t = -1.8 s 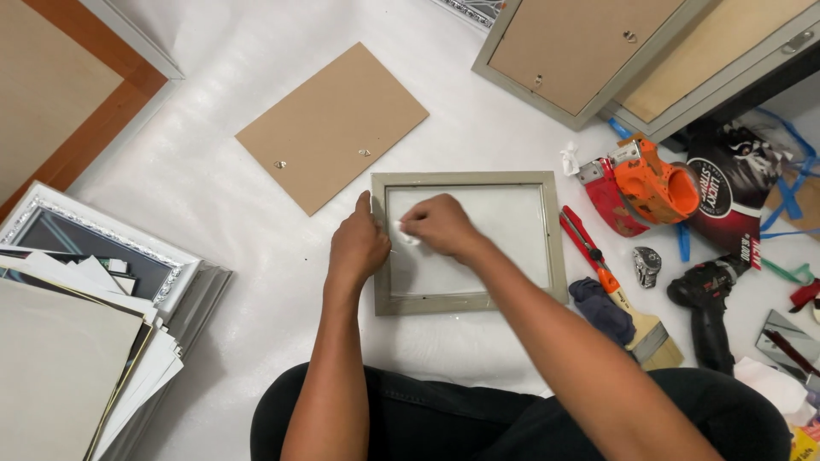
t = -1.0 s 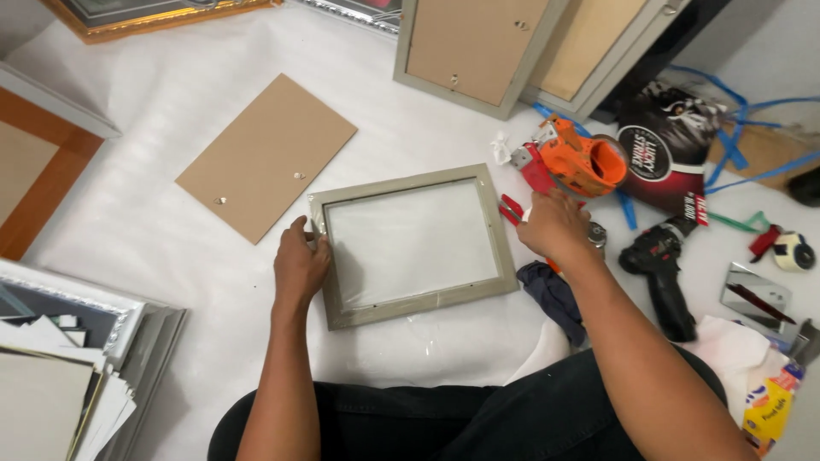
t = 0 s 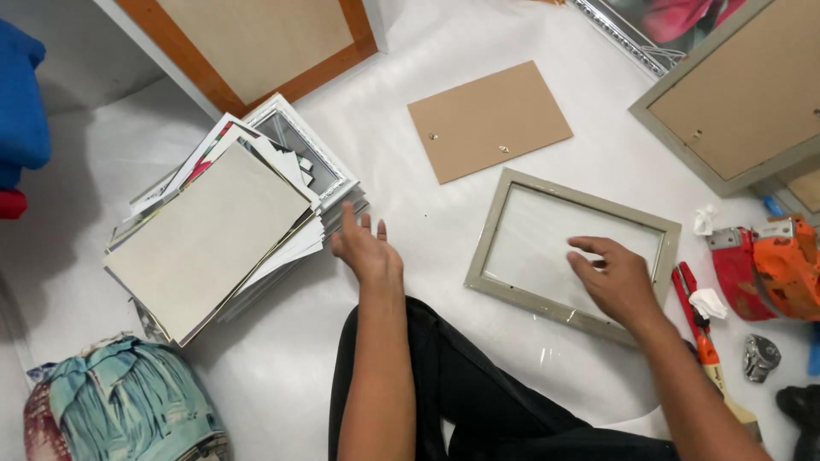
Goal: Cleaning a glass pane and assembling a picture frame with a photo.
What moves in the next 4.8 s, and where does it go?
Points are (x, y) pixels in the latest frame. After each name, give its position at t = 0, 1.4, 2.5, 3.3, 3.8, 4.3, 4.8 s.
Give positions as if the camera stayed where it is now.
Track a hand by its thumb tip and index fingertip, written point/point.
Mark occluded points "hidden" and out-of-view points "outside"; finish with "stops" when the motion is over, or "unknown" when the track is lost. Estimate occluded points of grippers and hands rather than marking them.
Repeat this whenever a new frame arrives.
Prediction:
red tulip photo print: hidden (275, 166) (315, 154) (706, 200) (681, 198) (688, 185) (710, 167)
plain brown card sheet: hidden hidden hidden hidden hidden (499, 168) (298, 216)
stack of paper prints: (209, 239) (200, 240) (208, 224) (234, 249) stops
left hand: (345, 203)/(335, 236) (265, 228)/(269, 219) (264, 225)/(271, 219) (554, 226)/(511, 210) (562, 231)/(559, 229) (494, 208)/(478, 218) (237, 259)/(172, 270)
right hand: (572, 259)/(571, 244) (304, 198)/(322, 172) (369, 151)/(376, 150) outside (803, 256)/(809, 255) (806, 256)/outside (815, 257)/outside

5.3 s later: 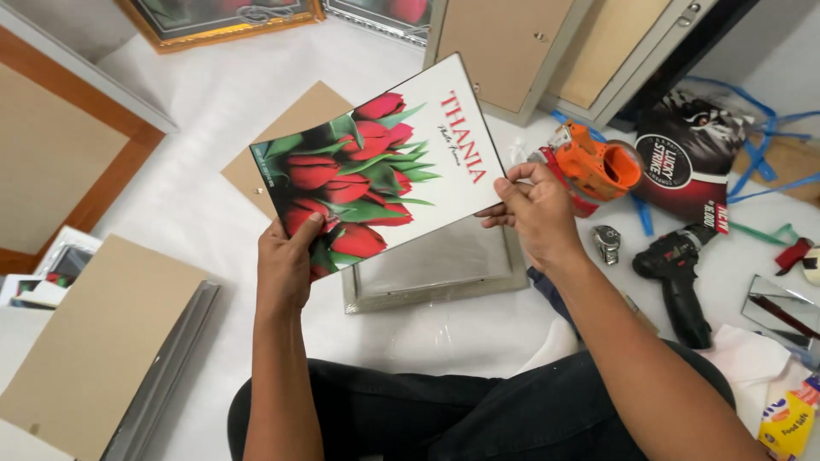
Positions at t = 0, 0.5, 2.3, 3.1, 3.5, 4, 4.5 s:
red tulip photo print: (378, 173) (320, 137) (306, 148) (283, 143) (283, 146) (293, 140) (303, 144)
paintbrush with orange-tipped handle: (583, 296) (583, 296) (583, 296) (583, 296) (591, 297) (590, 234) (476, 206)
left hand: (313, 216)/(312, 215) (281, 205)/(285, 192) (270, 215)/(272, 203) (263, 215)/(266, 207) (264, 216)/(257, 219) (267, 213)/(271, 209) (276, 208)/(267, 209)
right hand: (502, 179)/(510, 175) (644, 120)/(638, 119) (702, 181)/(684, 174) (583, 214)/(580, 218) (577, 278)/(588, 274) (580, 195)/(615, 204) (495, 213)/(495, 203)

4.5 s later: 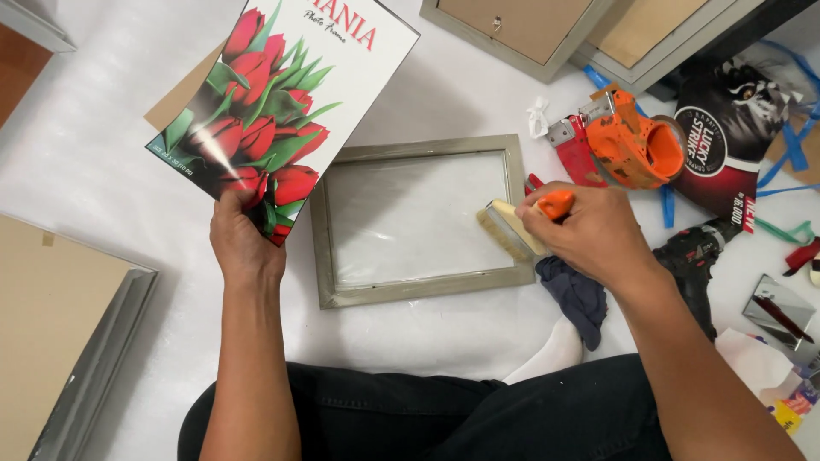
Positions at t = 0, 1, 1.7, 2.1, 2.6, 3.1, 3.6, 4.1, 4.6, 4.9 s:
red tulip photo print: (282, 105) (285, 111) (263, 110) (242, 86) (273, 73) (344, 113) (407, 165) (424, 183) (437, 182) (451, 157)
paintbrush with orange-tipped handle: (519, 224) (489, 242) (383, 250) (326, 217) (497, 151) (627, 285) (638, 290) stops
left hand: (249, 192)/(237, 190) (245, 196)/(251, 183) (240, 193)/(233, 184) (228, 191)/(219, 188) (246, 180)/(237, 176) (281, 188)/(275, 179) (320, 199)/(317, 186) (334, 203)/(341, 185) (311, 218)/(312, 155) (329, 193)/(318, 157)
right hand: (529, 219)/(529, 205) (498, 247)/(499, 245) (411, 256)/(405, 241) (360, 212)/(356, 203) (506, 160)/(508, 150) (586, 260)/(598, 255) (537, 188)/(531, 165) (525, 189)/(529, 146) (563, 176)/(542, 153) (556, 199)/(543, 156)

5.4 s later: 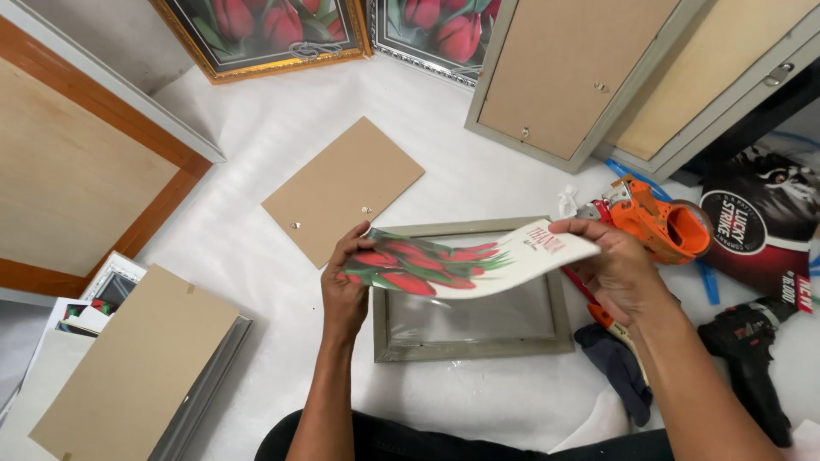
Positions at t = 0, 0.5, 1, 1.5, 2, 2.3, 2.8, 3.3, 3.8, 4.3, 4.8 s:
red tulip photo print: (464, 261) (468, 270) (466, 284) (464, 285) stops
clear plastic wrapping film: (468, 382) (468, 382) (468, 382) (468, 382) (468, 382) (468, 382) (468, 382) (471, 381) (469, 374) (474, 328) (455, 301)
left hand: (370, 270)/(370, 240) (391, 291)/(387, 295) (390, 301)/(383, 295) (387, 302)/(380, 297) (386, 302)/(377, 299) (387, 304)/(370, 304) (387, 305)/(370, 302) (505, 420)/(498, 428) (489, 396)/(484, 407) (461, 324)/(463, 329) (503, 336)/(483, 334)
right hand: (563, 250)/(555, 228) (552, 271)/(549, 276) (544, 283)/(546, 284) (546, 286)/(548, 295) (542, 290)/(549, 292) (543, 291)/(558, 285) (543, 289)/(556, 288) (539, 284)/(555, 286) (537, 284)/(552, 286) (494, 329)/(494, 292) (499, 272)/(502, 272)

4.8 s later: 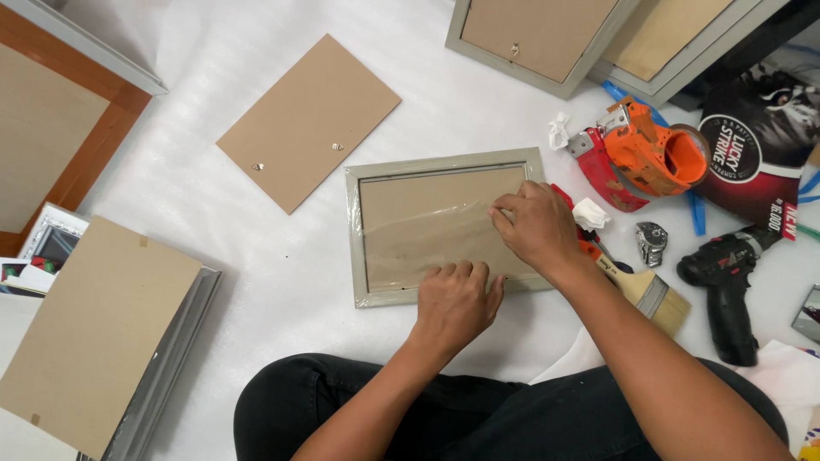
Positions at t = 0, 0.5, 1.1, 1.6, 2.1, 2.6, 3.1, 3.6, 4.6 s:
brown backing board with metal hangers: (307, 123) (307, 123) (307, 123) (307, 123) (307, 123) (307, 123) (307, 123) (321, 115) (465, 204)
clear plastic wrapping film: (448, 243) (450, 230) (450, 233) (452, 236) (449, 235) (453, 231) (450, 227) (426, 206) (426, 206)
left hand: (499, 279)/(478, 277) (473, 271)/(454, 223) (471, 268)/(453, 223) (441, 269)/(446, 223) (401, 282)/(402, 277) (430, 259)/(419, 236) (415, 216)/(383, 195) (315, 164)/(280, 194) (348, 242)/(342, 229)
right hand: (496, 212)/(499, 212) (477, 262)/(480, 253) (490, 264)/(484, 222) (517, 272)/(509, 280) (514, 272)/(512, 283) (508, 249)/(505, 228) (501, 257)/(499, 210) (500, 255)/(498, 209) (559, 160)/(570, 130)

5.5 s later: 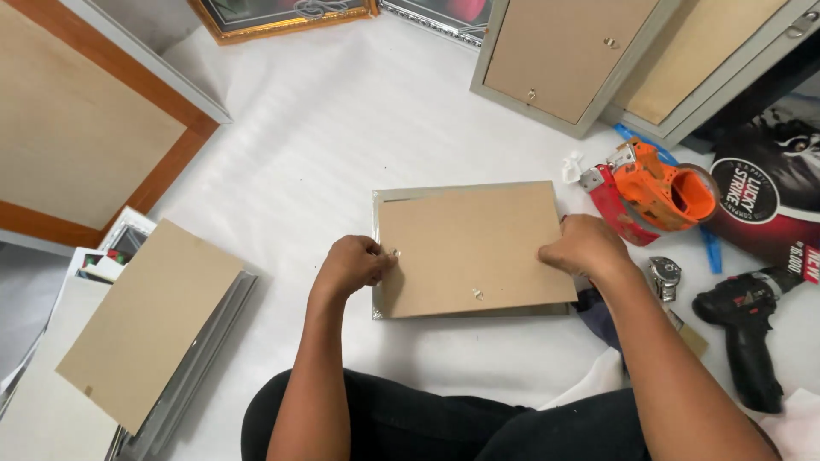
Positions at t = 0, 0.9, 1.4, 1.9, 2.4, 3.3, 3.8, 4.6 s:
brown backing board with metal hangers: (474, 250) (462, 273) (461, 268) (460, 258) (461, 253) (459, 247) stops
left hand: (384, 262)/(380, 255) (376, 276)/(378, 286) (386, 268)/(375, 261) (388, 261)/(375, 260) (452, 327)/(463, 249) (443, 309)/(463, 259) (445, 292)/(462, 255) (398, 285)/(369, 233)
right hand: (545, 257)/(563, 247) (525, 274)/(550, 271) (521, 267)/(536, 227) (519, 257)/(533, 216) (519, 249)/(535, 212) (510, 260)/(528, 213) (510, 292)/(520, 215) (508, 291)/(521, 219)

